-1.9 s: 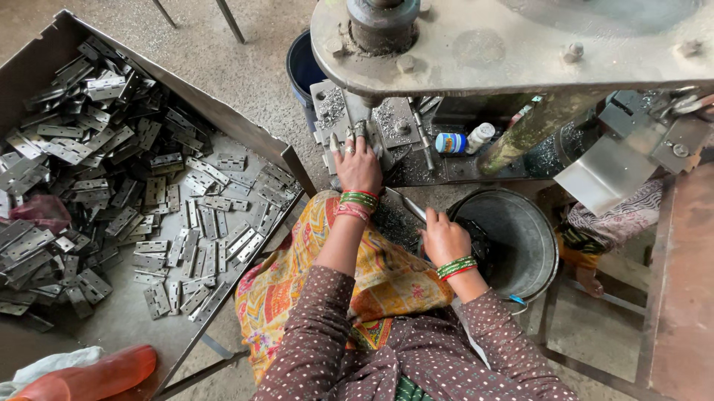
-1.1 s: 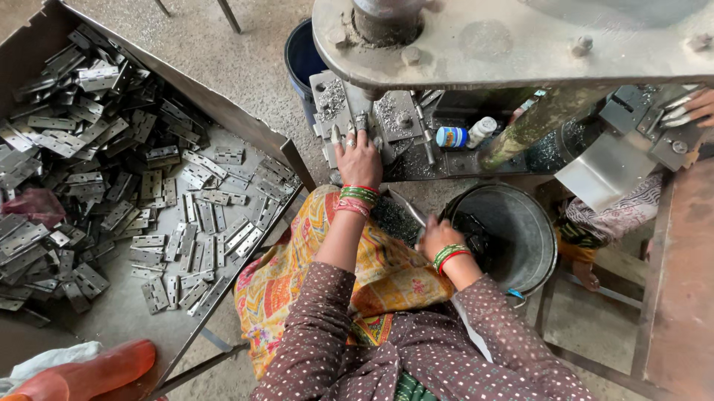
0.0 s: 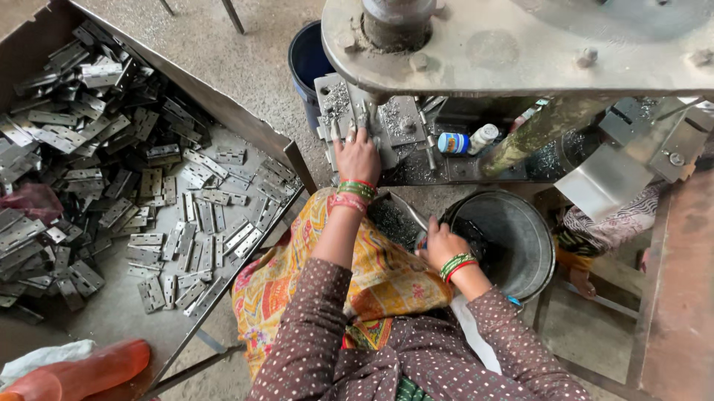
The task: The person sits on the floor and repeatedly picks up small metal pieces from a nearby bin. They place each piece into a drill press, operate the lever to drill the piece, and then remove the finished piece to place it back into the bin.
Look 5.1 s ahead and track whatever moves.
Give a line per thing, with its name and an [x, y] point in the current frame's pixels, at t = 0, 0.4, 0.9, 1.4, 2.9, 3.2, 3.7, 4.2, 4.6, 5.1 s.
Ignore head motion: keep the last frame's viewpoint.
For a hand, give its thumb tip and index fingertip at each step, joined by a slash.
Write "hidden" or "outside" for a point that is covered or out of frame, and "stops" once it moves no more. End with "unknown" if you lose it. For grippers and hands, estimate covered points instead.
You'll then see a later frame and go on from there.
metal drill press lever: [415, 215] [412, 223] [437, 187] [449, 183] [431, 200] [418, 204] [416, 205] [414, 222] [417, 208] [417, 212]
small steel hinge: [363, 120] [362, 118] [316, 216] [191, 228] hidden hidden hidden hidden hidden hidden
small steel hinge: hidden hidden hidden hidden [317, 170] [363, 142] [365, 127] [364, 125] [360, 113] [361, 117]
left hand: [369, 144]/[368, 145] [369, 139]/[368, 136] [316, 224]/[309, 204] [192, 226]/[187, 218] [308, 183]/[297, 164] [375, 163]/[365, 139] [374, 152]/[371, 143] [373, 152]/[371, 142] [369, 135]/[366, 133] [370, 143]/[368, 144]
right hand: [415, 252]/[432, 219] [414, 259]/[430, 226] [448, 218]/[456, 190] [460, 213]/[469, 183] [439, 226]/[447, 200] [425, 231]/[432, 203] [424, 233]/[430, 205] [419, 257]/[434, 217] [421, 244]/[435, 216] [417, 250]/[432, 214]

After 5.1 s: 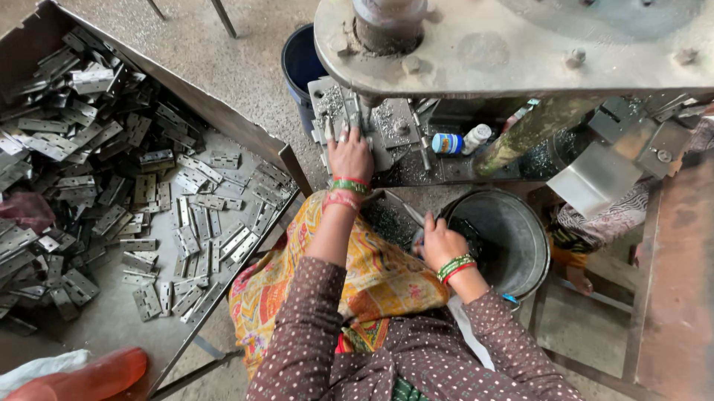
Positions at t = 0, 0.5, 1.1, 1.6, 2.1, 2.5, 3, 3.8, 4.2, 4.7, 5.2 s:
metal drill press lever: [413, 213] [408, 220] [408, 208] [406, 208] [409, 208] [406, 221] [406, 222] [408, 220] [407, 222] [432, 197] [440, 188]
small steel hinge: [356, 119] [353, 113] [367, 167] [346, 146] [358, 134] [357, 131] [355, 130] [358, 127] [354, 116] [327, 173] [198, 229]
left hand: [365, 145]/[363, 146] [359, 136]/[358, 137] [370, 177]/[371, 168] [350, 161]/[340, 141] [365, 156]/[362, 148] [366, 155]/[363, 149] [362, 153]/[359, 144] [365, 149]/[361, 147] [361, 138]/[360, 139] [327, 190]/[326, 170] [217, 234]/[202, 226]
right hand: [414, 251]/[429, 214] [411, 258]/[427, 220] [414, 233]/[423, 206] [413, 232]/[422, 211] [417, 232]/[425, 211] [411, 258]/[425, 221] [410, 255]/[424, 219] [412, 255]/[425, 217] [413, 255]/[427, 219] [438, 229]/[446, 204] [453, 214]/[459, 189]

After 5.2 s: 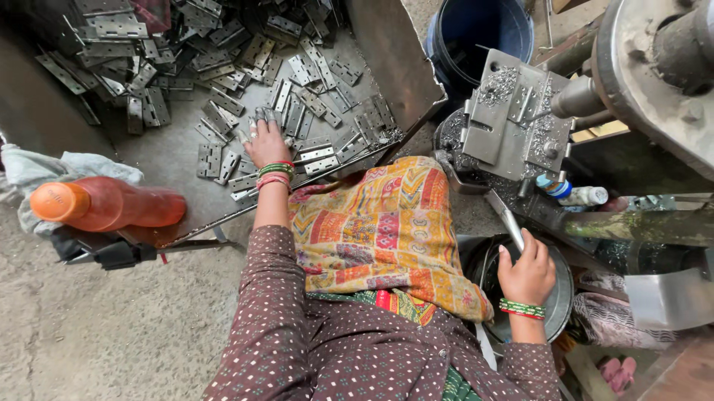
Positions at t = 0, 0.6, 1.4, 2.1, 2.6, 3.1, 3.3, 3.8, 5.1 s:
metal drill press lever: [508, 218] [509, 221] [508, 221] [483, 216] [471, 216] [457, 221] [448, 227] [449, 225] [469, 216]
small steel hinge: hidden hidden [255, 119] [401, 135] [459, 145] [465, 123] [465, 123] [471, 108] [483, 149]
left hand: [279, 135]/[271, 120] [280, 134]/[276, 132] [267, 127]/[273, 113] [391, 154]/[404, 147] [455, 170]/[457, 155] [460, 147]/[456, 144] [459, 150]/[456, 148] [464, 133]/[461, 131] [437, 174]/[437, 154]
right hand: [502, 248]/[525, 230] [505, 248]/[527, 232] [504, 249]/[527, 232] [477, 242]/[496, 225] [459, 245]/[484, 225] [442, 256]/[471, 238] [426, 266]/[464, 240] [431, 267]/[467, 240] [458, 240]/[482, 224]

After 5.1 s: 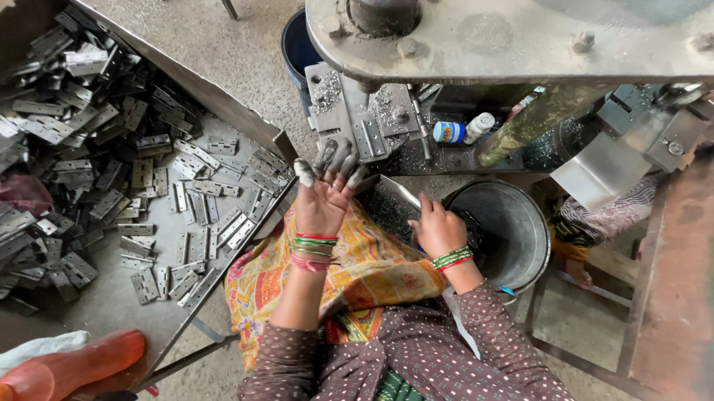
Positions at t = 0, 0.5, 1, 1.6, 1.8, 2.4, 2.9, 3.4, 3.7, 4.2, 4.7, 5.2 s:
metal drill press lever: [408, 195] [408, 196] [406, 196] [406, 196] [407, 195] [405, 212] [404, 212] [406, 213] [416, 212] [441, 171] [447, 168] [447, 169]
small steel hinge: [371, 137] [359, 135] [353, 124] [363, 141] [357, 123] [357, 119] [355, 108] [353, 104] [361, 123] [213, 265] [220, 266] hidden
left hand: [346, 181]/[339, 163] [362, 154]/[365, 138] [351, 150]/[348, 140] [372, 164]/[364, 146] [369, 145]/[363, 145] [365, 144]/[361, 141] [361, 132]/[358, 131] [363, 124]/[360, 127] [372, 138]/[367, 137] [227, 273]/[216, 258] [200, 260]/[200, 254] [206, 266]/[207, 255]
right hand: [412, 222]/[423, 196] [412, 221]/[422, 194] [411, 221]/[421, 196] [413, 221]/[421, 196] [415, 221]/[422, 196] [409, 252]/[423, 214] [408, 253]/[424, 209] [411, 250]/[424, 214] [418, 248]/[430, 215] [449, 196]/[461, 174] [461, 197]/[471, 171] [461, 197]/[471, 171]

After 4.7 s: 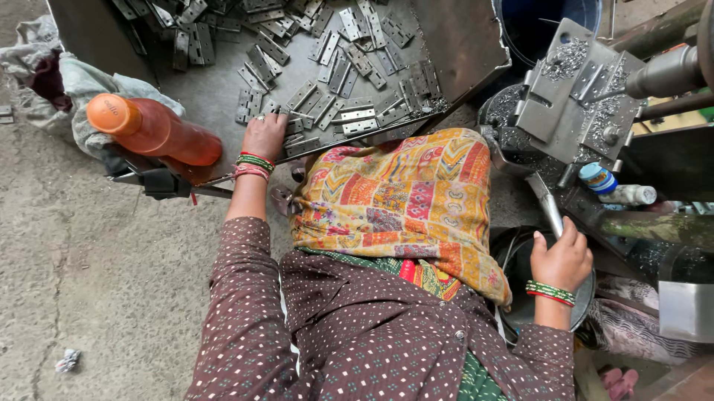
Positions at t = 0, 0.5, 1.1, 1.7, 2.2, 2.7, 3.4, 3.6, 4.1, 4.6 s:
metal drill press lever: [547, 204] [547, 205] [547, 206] [539, 206] [513, 205] [501, 203] [478, 211] [481, 210] [470, 212] [471, 210]
small steel hinge: hidden hidden [287, 133] [279, 122] [492, 106] [501, 133] [516, 97] [519, 97] [518, 95] [520, 84]
left hand: [281, 120]/[284, 115] [282, 129]/[289, 121] [280, 135]/[289, 125] [276, 124]/[282, 105] [475, 112]/[494, 87] [489, 159]/[501, 136] [504, 126]/[503, 119] [504, 127]/[507, 114] [504, 126]/[505, 117] [505, 113]/[505, 108]
right hand: [536, 235]/[567, 222] [537, 236]/[567, 223] [537, 237]/[566, 224] [531, 234]/[558, 221] [501, 231]/[526, 217] [491, 227]/[514, 213] [461, 243]/[500, 226] [454, 241]/[490, 224] [451, 242]/[487, 223] [465, 236]/[493, 220]

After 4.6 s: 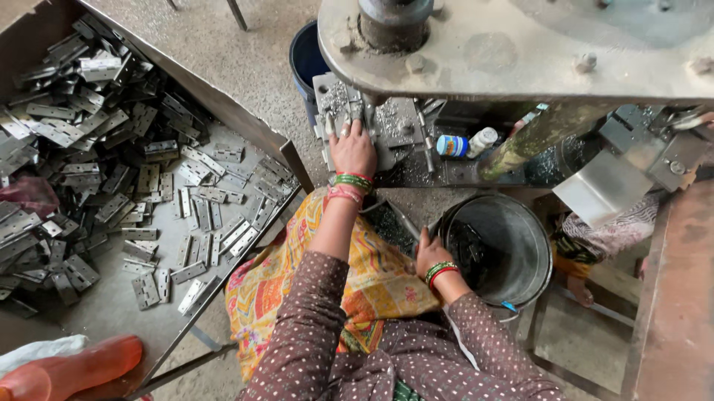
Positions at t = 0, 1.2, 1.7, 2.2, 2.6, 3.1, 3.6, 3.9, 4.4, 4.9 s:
metal drill press lever: [407, 223] [410, 208] [408, 206] [409, 207] [412, 208] [409, 222] [409, 222] [412, 222] [410, 222] [438, 185]
small steel hinge: [358, 114] [362, 163] [356, 146] [370, 154] [369, 139] [363, 129] [361, 115] [362, 122] [360, 114] [253, 242]
left hand: [365, 140]/[363, 135] [376, 190]/[369, 173] [354, 155]/[347, 146] [351, 158]/[340, 136] [381, 162]/[373, 159] [372, 154]/[368, 148] [369, 137]/[367, 139] [369, 147]/[367, 147] [368, 136]/[368, 141] [268, 245]/[254, 232]
right hand: [419, 247]/[430, 218] [415, 234]/[426, 213] [413, 234]/[425, 213] [416, 233]/[426, 210] [419, 234]/[427, 209] [410, 265]/[428, 222] [412, 259]/[430, 221] [413, 259]/[429, 219] [415, 261]/[429, 225] [446, 213]/[457, 189]

